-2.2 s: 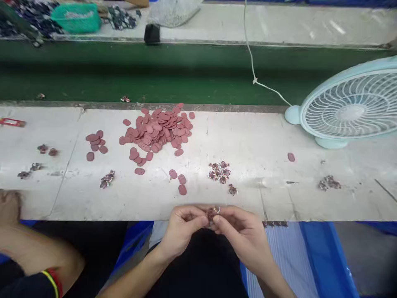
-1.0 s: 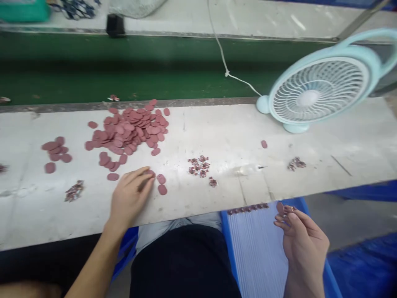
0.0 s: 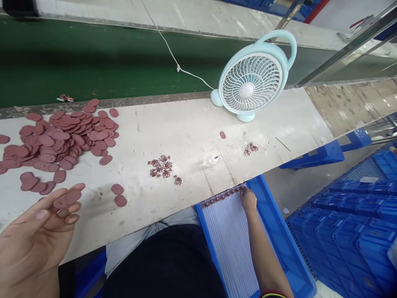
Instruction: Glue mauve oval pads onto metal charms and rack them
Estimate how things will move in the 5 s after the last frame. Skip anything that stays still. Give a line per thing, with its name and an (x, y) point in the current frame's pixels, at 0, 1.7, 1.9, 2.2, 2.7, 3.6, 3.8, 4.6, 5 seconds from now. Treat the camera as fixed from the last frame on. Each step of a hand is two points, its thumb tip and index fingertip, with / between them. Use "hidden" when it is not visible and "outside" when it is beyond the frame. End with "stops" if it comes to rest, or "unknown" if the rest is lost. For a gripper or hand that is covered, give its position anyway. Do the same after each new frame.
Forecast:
clear glue bottle: (210, 161) hidden hidden hidden (203, 196) (191, 161) stops
mauve oval pad: (68, 199) (123, 224) (124, 223) (124, 222) (124, 222) (104, 210) (95, 217) (81, 227) (97, 234)
metal charm: (65, 98) (65, 98) (65, 98) (65, 98) (65, 98) (65, 98) (125, 81) (119, 159) (114, 228)
left hand: (59, 200)/(64, 187) (137, 222)/(146, 206) (138, 220)/(146, 205) (138, 220)/(146, 205) (138, 219)/(145, 205) (116, 208)/(126, 196) (110, 211)/(121, 200) (104, 218)/(116, 205) (122, 231)/(124, 216)

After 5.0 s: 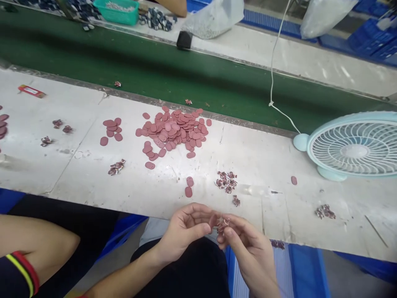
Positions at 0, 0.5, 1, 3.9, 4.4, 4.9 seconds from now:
metal charm: (118, 84) (118, 84) (118, 84) (118, 84) (118, 84) (150, 56)
left hand: (211, 226)/(211, 213) (215, 230)/(213, 226) (215, 231)/(215, 233) (175, 191)/(177, 189) (167, 192)/(174, 192) (166, 190)/(173, 191)
right hand: (226, 234)/(222, 219) (222, 234)/(224, 224) (222, 233)/(225, 227) (305, 272)/(324, 264) (240, 104)/(247, 103) (187, 102)/(191, 99)

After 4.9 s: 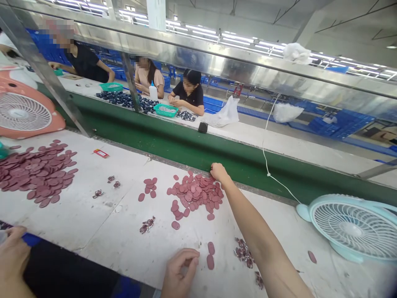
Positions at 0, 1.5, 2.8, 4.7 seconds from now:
handful of mauve oval pads: hidden hidden (219, 220) (216, 242)
left hand: (196, 258)/(200, 260) (204, 271)/(206, 267) (222, 214)/(221, 211) (225, 246)/(224, 229)
right hand: (208, 170)/(210, 167) (238, 250)/(244, 230) outside unknown

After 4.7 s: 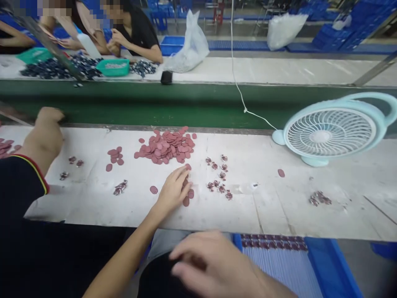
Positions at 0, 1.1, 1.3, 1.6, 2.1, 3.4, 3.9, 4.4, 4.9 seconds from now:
clear glue bottle: (246, 189) (247, 208) (238, 216) (239, 216) (231, 220) (237, 221) (231, 221) (229, 221) (226, 221)
left hand: (193, 184)/(192, 172) (191, 199)/(197, 188) (204, 212)/(207, 209) (203, 211)/(207, 206) (217, 221)/(219, 215) (206, 220)/(212, 214) stops

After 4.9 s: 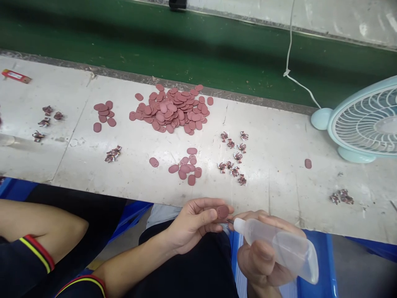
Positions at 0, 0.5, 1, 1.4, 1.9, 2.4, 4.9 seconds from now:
clear glue bottle: (279, 246) (281, 188) (285, 187) stops
mauve oval pad: (221, 212) (211, 201) (207, 198) (215, 208) (216, 210) (217, 208) hidden
metal charm: (242, 180) (242, 180) (242, 181) (222, 210) (223, 208) (223, 206) hidden
left hand: (218, 210)/(224, 203) (207, 200)/(210, 195) (202, 200)/(206, 192) (214, 210)/(214, 201) (215, 214)/(213, 216) (214, 211)/(214, 214) unknown
right hand: (255, 237)/(261, 218) (292, 199)/(282, 185) (243, 182)/(245, 180) (224, 221)/(223, 211) (222, 217)/(223, 208) (223, 213)/(223, 208) (292, 248)/(283, 242)

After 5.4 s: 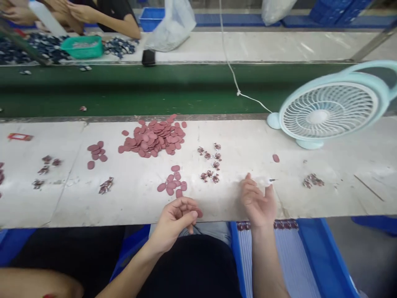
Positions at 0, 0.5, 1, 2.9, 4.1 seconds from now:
clear glue bottle: (259, 181) (231, 207) (240, 208) (241, 229) (241, 188)
mauve oval pad: (197, 213) (202, 226) (196, 221) (191, 217) (174, 208)
metal charm: (215, 178) (215, 178) (215, 178) (215, 178) (219, 192)
left hand: (197, 212)/(197, 207) (210, 223)/(205, 222) (200, 223)/(204, 216) (195, 219)/(200, 211) (181, 212)/(185, 205)
right hand: (272, 180)/(253, 174) (234, 203)/(216, 201) (235, 213)/(223, 202) (227, 224)/(232, 211) (217, 193)/(219, 183)

